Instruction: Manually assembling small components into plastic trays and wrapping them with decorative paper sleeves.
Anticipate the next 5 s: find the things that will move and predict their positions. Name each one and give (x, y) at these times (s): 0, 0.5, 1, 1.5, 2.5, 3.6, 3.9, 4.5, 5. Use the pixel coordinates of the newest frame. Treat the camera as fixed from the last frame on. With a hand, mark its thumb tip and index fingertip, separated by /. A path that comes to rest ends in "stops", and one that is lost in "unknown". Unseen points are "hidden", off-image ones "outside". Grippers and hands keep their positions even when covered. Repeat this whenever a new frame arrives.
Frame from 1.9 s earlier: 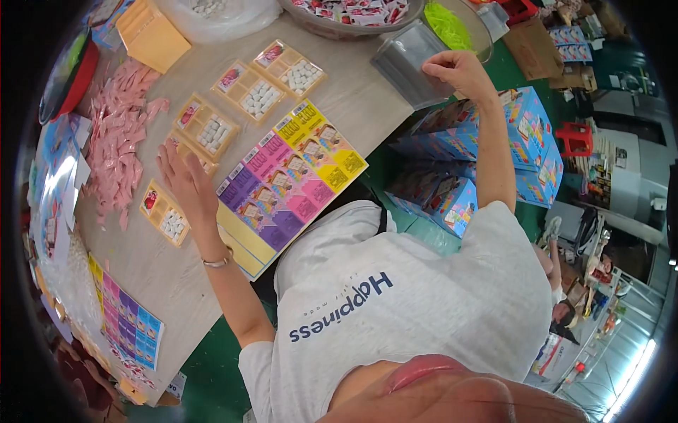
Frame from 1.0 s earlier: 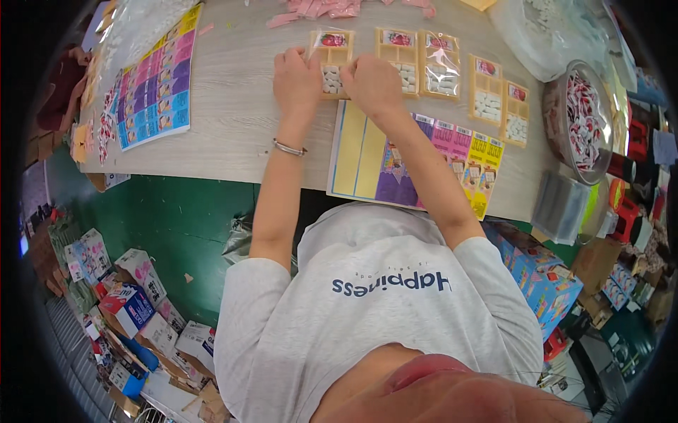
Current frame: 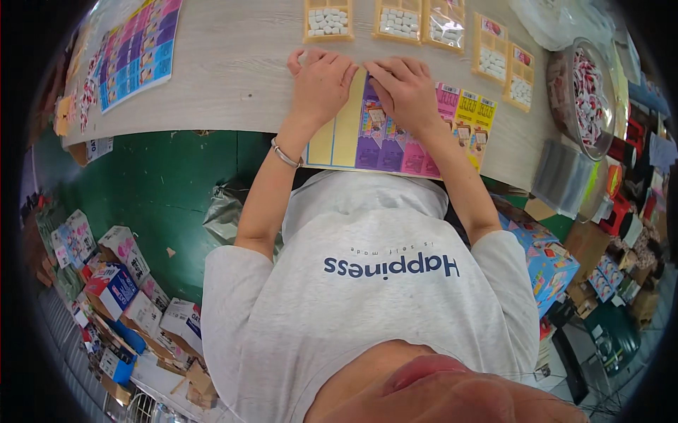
yellow candy tray: (328, 15) (328, 15) (328, 15) (328, 15) (330, 12) (361, 27) (380, 43) (378, 161) (373, 176)
purple label sleeve: (372, 122) (370, 119) (373, 120) (371, 160) (326, 0) (360, 21) (376, 49) (384, 146) (407, 168)
left hand: (355, 69)/(349, 71) (355, 64)/(348, 67) (358, 64)/(350, 67) (372, 82)/(361, 52) (316, 3)/(299, 10) (338, 35)/(335, 24) (319, 60)/(292, 44) (369, 155)/(372, 152) (368, 172)/(364, 142)
right hand: (378, 83)/(371, 66) (381, 86)/(373, 70) (381, 77)/(376, 70) (451, 94)/(464, 96) (352, 1)/outside (387, 33)/(385, 17) (394, 68)/(400, 53) (417, 153)/(409, 141) (403, 150)/(410, 133)

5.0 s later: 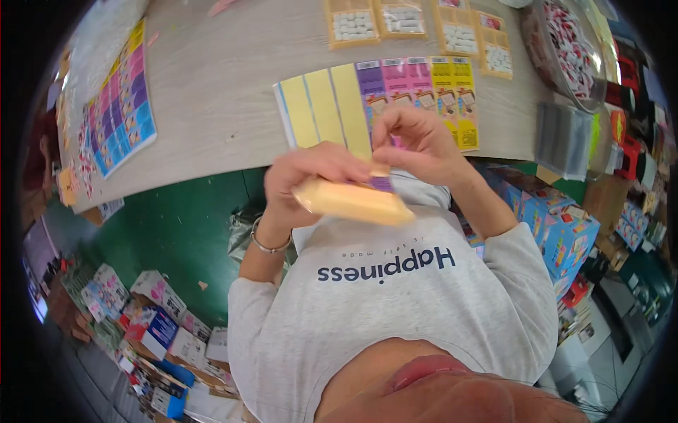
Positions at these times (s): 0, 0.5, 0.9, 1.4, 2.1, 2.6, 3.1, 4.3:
yellow candy tray: (353, 196) (206, 69) (200, 70) stops
yellow candy tray: (351, 20) (351, 20) (351, 20) (339, 13) (341, 24) stops
purple label sleeve: (381, 182) (206, 57) (204, 59) stops
purple label sleeve: (373, 93) (373, 93) (373, 93) (373, 93) (373, 93) (367, 112) (366, 113) outside
left hand: (348, 191)/(336, 165) (195, 59)/(190, 55) (254, 37)/(238, 26) (353, 33)/outside (335, 72)/(328, 71) (336, 71)/(328, 73) (337, 70)/(330, 72) (324, 7)/(314, 15)
right hand: (379, 160)/(382, 141) (573, 139)/(573, 140) (572, 138)/(571, 140) (569, 120)/(572, 115) (369, 79)/(359, 66) (371, 79)/(357, 69) (369, 73)/(362, 65) outside

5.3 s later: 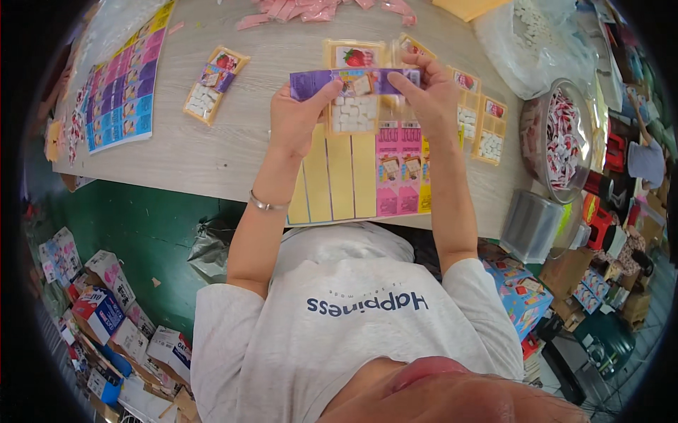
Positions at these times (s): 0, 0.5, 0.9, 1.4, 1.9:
yellow candy tray: (354, 88) (330, 99) (262, 99) (264, 123) (269, 125)
yellow candy tray: (413, 55) (398, 77) (398, 77) (396, 73) (403, 74)
purple label sleeve: (355, 82) (327, 96) (265, 93) (269, 115) (273, 119)
clear plastic lid: hidden (390, 75) (435, 75) (401, 70) (401, 73)
left hand: (339, 83)/(333, 77) (309, 95)/(304, 86) (249, 105)/(239, 92) (240, 126)/(237, 108) (246, 129)/(247, 114)
right hand: (393, 71)/(403, 57) (398, 47)/(398, 31) (448, 49)/(441, 46) (421, 48)/(430, 48) (402, 49)/(409, 28)

